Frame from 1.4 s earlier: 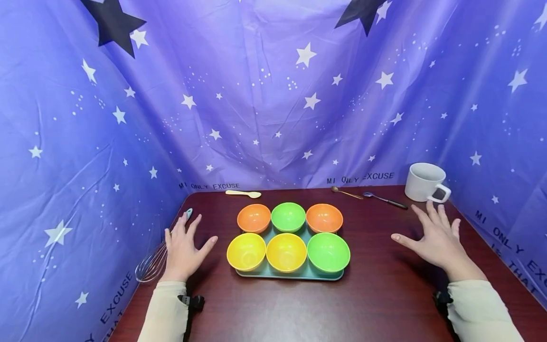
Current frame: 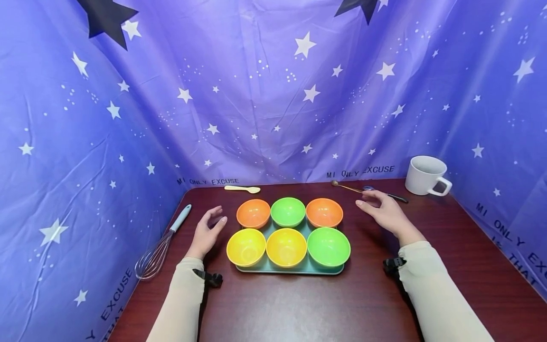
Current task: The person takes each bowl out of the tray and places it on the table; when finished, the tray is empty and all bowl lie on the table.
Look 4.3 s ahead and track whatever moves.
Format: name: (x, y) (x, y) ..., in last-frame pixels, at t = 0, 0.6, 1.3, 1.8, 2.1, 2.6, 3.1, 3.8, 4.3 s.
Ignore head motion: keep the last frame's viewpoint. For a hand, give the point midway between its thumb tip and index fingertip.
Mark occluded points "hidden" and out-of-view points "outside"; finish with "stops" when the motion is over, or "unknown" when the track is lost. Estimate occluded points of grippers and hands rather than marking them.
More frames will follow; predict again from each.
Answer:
orange plastic bowl: (324, 213) (324, 213) (324, 213) (324, 213) (324, 213) (324, 212) (330, 208) (348, 204) (351, 210)
left hand: (226, 213) (231, 214) (239, 216) stops
right hand: (365, 198) (356, 203) (345, 209) (344, 207) (344, 207) (344, 208) (350, 205) (368, 202) (372, 206)

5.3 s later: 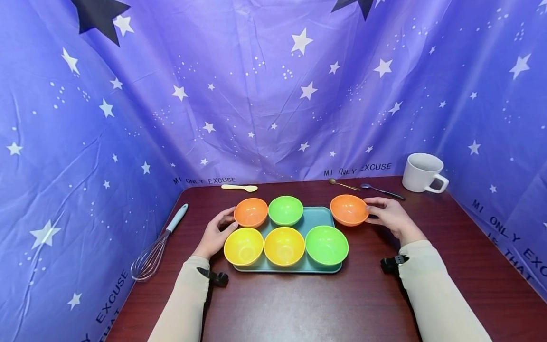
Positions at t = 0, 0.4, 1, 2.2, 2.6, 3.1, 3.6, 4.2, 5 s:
green plastic bowl: (285, 211) (285, 211) (285, 211) (285, 211) (285, 211) (285, 211) (285, 211) (288, 202) (318, 190)
right hand: (370, 204) (369, 205) (368, 186) (305, 193) (301, 198) (298, 200) (300, 202) (304, 194) (335, 184)

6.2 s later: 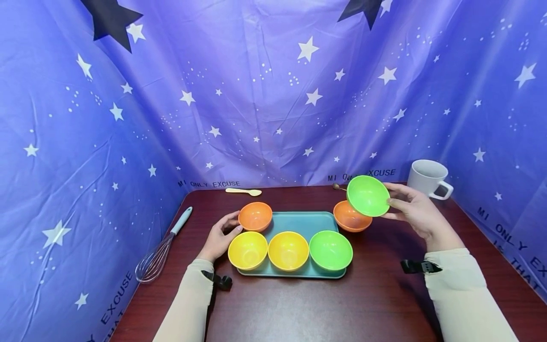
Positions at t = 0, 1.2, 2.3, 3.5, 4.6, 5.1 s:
green plastic bowl: (368, 196) (398, 208) (395, 218) stops
right hand: (388, 193) (418, 209) (415, 216) (415, 215) (415, 216) (422, 201)

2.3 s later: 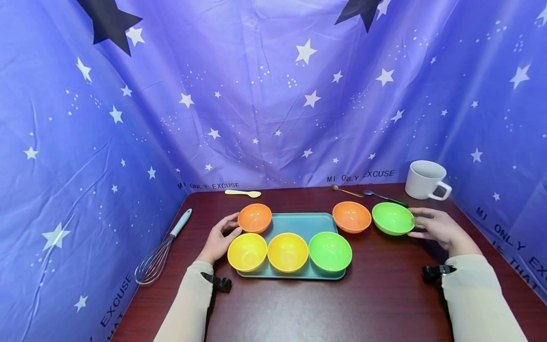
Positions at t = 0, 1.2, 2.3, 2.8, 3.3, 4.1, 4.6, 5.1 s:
left hand: (244, 222) (244, 222) (244, 222) (244, 222) (240, 221) (232, 233) (235, 243) (239, 251)
right hand: (414, 217) (413, 216) (413, 217) (420, 202) (406, 192) (356, 181) (333, 181) (315, 183)

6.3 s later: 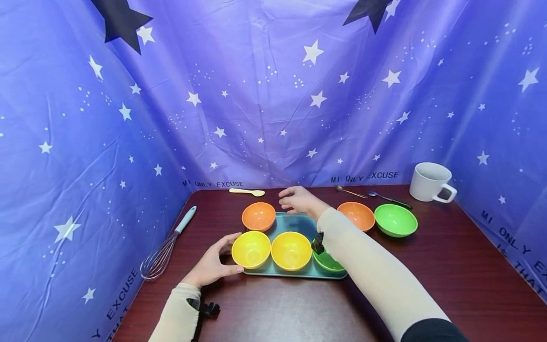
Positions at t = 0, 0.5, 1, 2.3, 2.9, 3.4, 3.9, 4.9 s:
orange plastic bowl: (259, 217) (259, 217) (259, 216) (259, 204) (276, 193) (302, 196) (332, 194) (387, 199)
right hand: (283, 200) (277, 205) (274, 210) (274, 198) (293, 187) (319, 190) (350, 188) (409, 198)

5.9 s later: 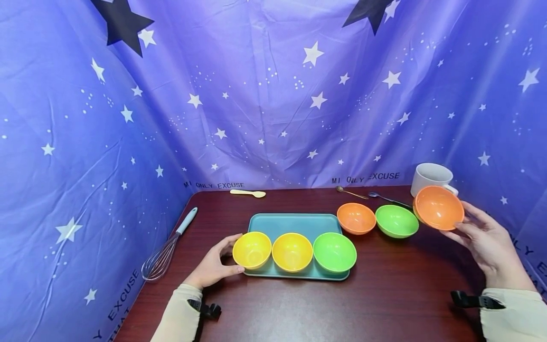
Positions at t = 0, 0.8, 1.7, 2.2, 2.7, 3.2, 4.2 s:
orange plastic bowl: (438, 208) (449, 218) (444, 225) (444, 225) (442, 225) (436, 225) (436, 225)
right hand: (462, 212) (476, 222) (473, 230) (472, 228) (470, 229) (484, 223) (436, 209)

